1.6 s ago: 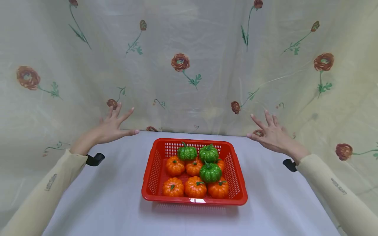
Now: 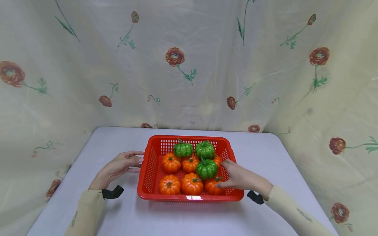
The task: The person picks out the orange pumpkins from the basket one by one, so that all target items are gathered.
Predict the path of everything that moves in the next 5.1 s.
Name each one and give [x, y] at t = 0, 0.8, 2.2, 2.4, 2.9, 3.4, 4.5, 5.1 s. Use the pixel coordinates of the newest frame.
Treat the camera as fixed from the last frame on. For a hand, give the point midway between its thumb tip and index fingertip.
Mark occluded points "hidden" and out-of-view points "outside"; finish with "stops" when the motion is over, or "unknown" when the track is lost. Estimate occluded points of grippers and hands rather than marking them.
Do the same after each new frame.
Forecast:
orange pumpkin: [214, 186] [214, 186] [212, 186] [212, 184] [213, 185] [214, 184] [227, 163] [245, 144]
right hand: [220, 171] [221, 181] [216, 180] [216, 179] [215, 177] [217, 176] [229, 157] [248, 140]

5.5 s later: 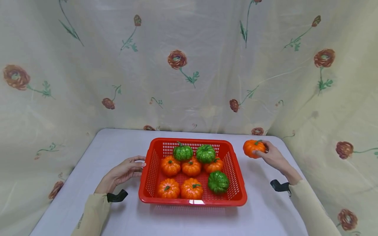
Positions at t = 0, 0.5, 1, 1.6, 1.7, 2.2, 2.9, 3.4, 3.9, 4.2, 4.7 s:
orange pumpkin: [254, 149] [255, 153] [252, 156] stops
right hand: [255, 144] [256, 148] [255, 152] [254, 153] [254, 152] [257, 149] [245, 143] [234, 144] [222, 150] [218, 153] [218, 160]

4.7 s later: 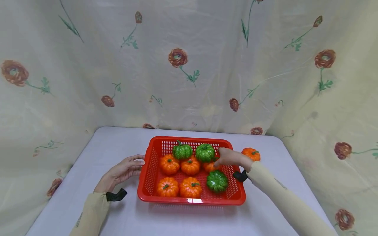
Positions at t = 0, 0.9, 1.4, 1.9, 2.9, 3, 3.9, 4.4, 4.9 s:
orange pumpkin: [211, 165] [208, 167] [207, 166] [212, 163] [224, 158] [227, 157] [256, 164] [254, 170] [253, 170]
right hand: [217, 159] [211, 161] [210, 162] [215, 158] [226, 153] [229, 153] [257, 159] [256, 164] [254, 164]

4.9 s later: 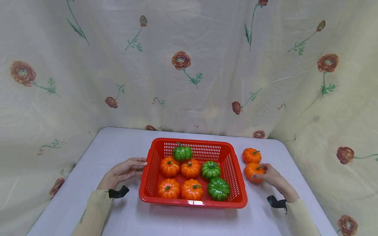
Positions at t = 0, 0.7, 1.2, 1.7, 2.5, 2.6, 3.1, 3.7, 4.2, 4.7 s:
right hand: [256, 167] [256, 167] [257, 157] [245, 150] [212, 159] [208, 161] [200, 173] [196, 182] [195, 183] [197, 178]

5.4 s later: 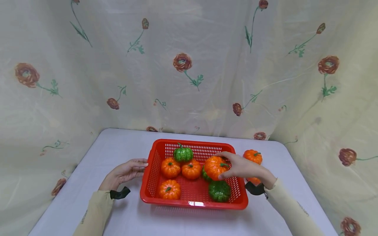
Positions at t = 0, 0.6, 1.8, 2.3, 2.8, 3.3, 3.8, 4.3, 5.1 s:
orange pumpkin: [216, 168] [253, 156] [273, 166] [270, 169] stops
right hand: [219, 163] [253, 153] [272, 161] [269, 164] [263, 152] [230, 145] [204, 155] [195, 161] [196, 163]

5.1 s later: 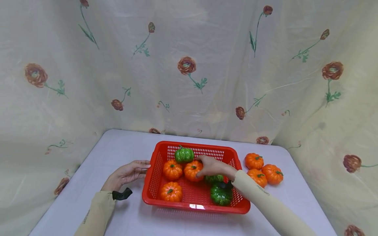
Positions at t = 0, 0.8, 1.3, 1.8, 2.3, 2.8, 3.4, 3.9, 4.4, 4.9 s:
orange pumpkin: [194, 171] [217, 164] [251, 163] [278, 179] [278, 187] stops
right hand: [198, 165] [221, 159] [253, 160] [279, 172] [279, 180] [277, 179] [258, 163] [226, 157] [196, 166] [180, 179]

